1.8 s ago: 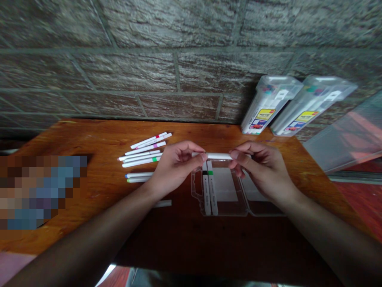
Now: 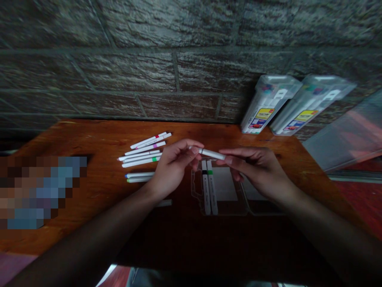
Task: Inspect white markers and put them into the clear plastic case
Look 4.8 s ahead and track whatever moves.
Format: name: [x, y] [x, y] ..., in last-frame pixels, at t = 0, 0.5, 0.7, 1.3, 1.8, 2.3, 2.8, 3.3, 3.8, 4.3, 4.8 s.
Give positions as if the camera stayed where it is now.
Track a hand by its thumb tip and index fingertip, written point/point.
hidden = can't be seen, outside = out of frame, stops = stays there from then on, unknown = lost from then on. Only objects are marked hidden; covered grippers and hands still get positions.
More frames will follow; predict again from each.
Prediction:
white marker with dark band: [216, 155] [215, 153] [215, 154] [215, 154] [216, 149] [219, 147] [219, 147] [225, 149] [226, 149] [224, 148] [224, 152]
left hand: [203, 148]/[205, 148] [199, 147]/[202, 145] [199, 146]/[202, 145] [199, 145]/[202, 146] [199, 145]/[201, 145] [199, 142]/[205, 144] [197, 144]/[204, 142] [206, 152]/[216, 144] [209, 155]/[217, 146] [204, 151]/[209, 144] [208, 154]/[209, 150]
right hand: [224, 159]/[218, 151] [235, 157]/[223, 149] [239, 159]/[223, 149] [247, 164]/[224, 150] [242, 149]/[233, 151] [239, 142]/[233, 141] [239, 140]/[235, 143] [241, 140]/[236, 140] [245, 137]/[240, 139] [244, 139]/[238, 141] [231, 150]/[230, 151]

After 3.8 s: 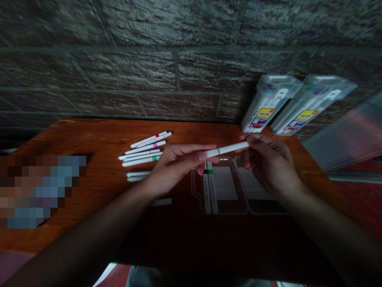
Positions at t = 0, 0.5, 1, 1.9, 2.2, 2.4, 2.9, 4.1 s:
white marker with dark band: [227, 149] [224, 148] [224, 152] [226, 166] [225, 167] [224, 165] [217, 153] [213, 146]
left hand: [209, 154]/[217, 146] [205, 151]/[210, 143] [208, 154]/[210, 150] [214, 167]/[215, 166] [213, 169]/[215, 167] [213, 164]/[214, 163] [198, 146]/[201, 147] [193, 139]/[197, 139]
right hand: [245, 137]/[240, 139] [244, 138]/[239, 141] [232, 149]/[230, 151] [217, 169]/[222, 171] [217, 170]/[225, 178] [218, 167]/[220, 170] [224, 156]/[223, 152] [238, 144]/[226, 142]

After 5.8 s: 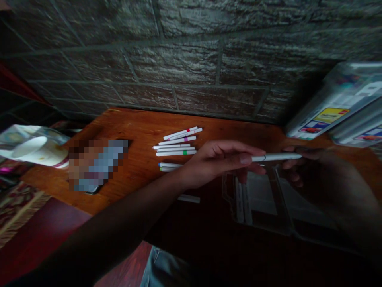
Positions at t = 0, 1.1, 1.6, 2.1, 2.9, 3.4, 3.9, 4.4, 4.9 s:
white marker with dark band: [275, 158] [271, 159] [267, 158] [262, 158] [261, 165] [263, 173] [265, 174] [261, 166] [256, 160]
left hand: [255, 161]/[265, 156] [255, 163]/[260, 159] [249, 156]/[253, 155] [246, 156]/[248, 153] [254, 167]/[249, 164] [256, 175]/[254, 173] [254, 175]/[257, 172] [250, 163]/[251, 162] [244, 153]/[244, 154]
right hand: [291, 150]/[284, 156] [290, 150]/[284, 151] [292, 150]/[283, 152] [289, 151]/[280, 154] [267, 168]/[267, 167] [256, 174]/[261, 174] [255, 176]/[261, 174] [261, 169]/[261, 169] [266, 165]/[261, 162]

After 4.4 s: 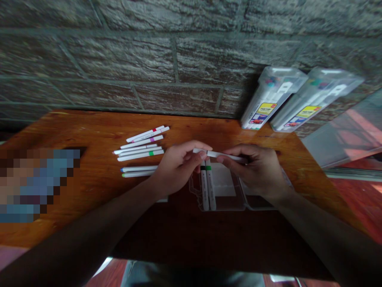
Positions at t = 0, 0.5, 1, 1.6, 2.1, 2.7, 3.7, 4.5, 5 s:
white marker with dark band: [220, 155] [215, 150] [214, 150] [213, 150] [213, 150] [214, 148] [213, 148] [214, 146] [217, 145]
left hand: [209, 154]/[212, 153] [203, 145]/[205, 146] [202, 145]/[205, 146] [202, 143]/[204, 146] [201, 142]/[203, 146] [201, 142]/[202, 147] [200, 141]/[201, 148] [195, 139]/[202, 142] [199, 140]/[207, 141]
right hand: [220, 158]/[220, 158] [223, 154]/[219, 152] [224, 153]/[220, 151] [228, 151]/[222, 147] [233, 150]/[224, 146] [239, 150]/[225, 146] [244, 152]/[227, 146] [242, 150]/[227, 144] [243, 141]/[233, 139]

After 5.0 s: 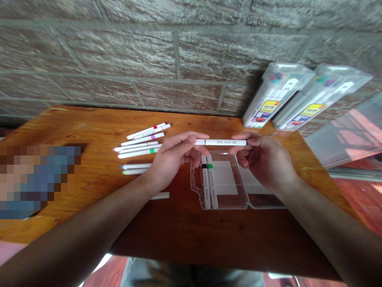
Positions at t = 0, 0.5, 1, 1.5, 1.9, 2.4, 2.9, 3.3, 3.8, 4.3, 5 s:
white marker with dark band: [219, 143] [224, 143] [226, 146] [225, 145] [227, 146] [227, 147] [223, 143] [221, 143] [218, 145] [218, 145] [217, 149]
left hand: [201, 137]/[209, 138] [205, 142]/[218, 138] [213, 158]/[223, 142] [210, 148]/[221, 141] [212, 154]/[224, 140] [216, 158]/[224, 142] [206, 143]/[212, 140] [207, 146]/[210, 142] [211, 147]/[208, 145] [211, 147]/[207, 146] [213, 151]/[207, 148]
right hand: [246, 139]/[235, 137] [239, 134]/[235, 134] [240, 135]/[235, 135] [241, 135]/[236, 136] [242, 135]/[237, 136] [241, 135]/[237, 136] [243, 132]/[240, 135] [242, 135]/[239, 139] [238, 137]/[235, 141] [238, 139]/[235, 143] [227, 150]/[227, 150]

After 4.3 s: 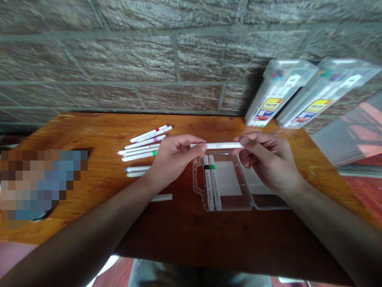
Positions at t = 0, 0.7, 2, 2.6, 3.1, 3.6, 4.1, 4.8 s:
white marker with dark band: [219, 146] [218, 150] [226, 156] [228, 161] [230, 157] [229, 160] [229, 159] [228, 155]
left hand: [212, 148]/[208, 146] [215, 152]/[208, 149] [209, 158]/[222, 150] [205, 156]/[222, 153] [210, 165]/[221, 149] [205, 152]/[221, 151] [206, 152]/[221, 152] [210, 155]/[219, 146]
right hand: [239, 139]/[236, 143] [229, 150]/[229, 150] [227, 159]/[229, 157] [229, 161]/[230, 160] [230, 158]/[233, 161] [230, 160]/[232, 160] [230, 160]/[233, 160] [231, 155]/[233, 159]

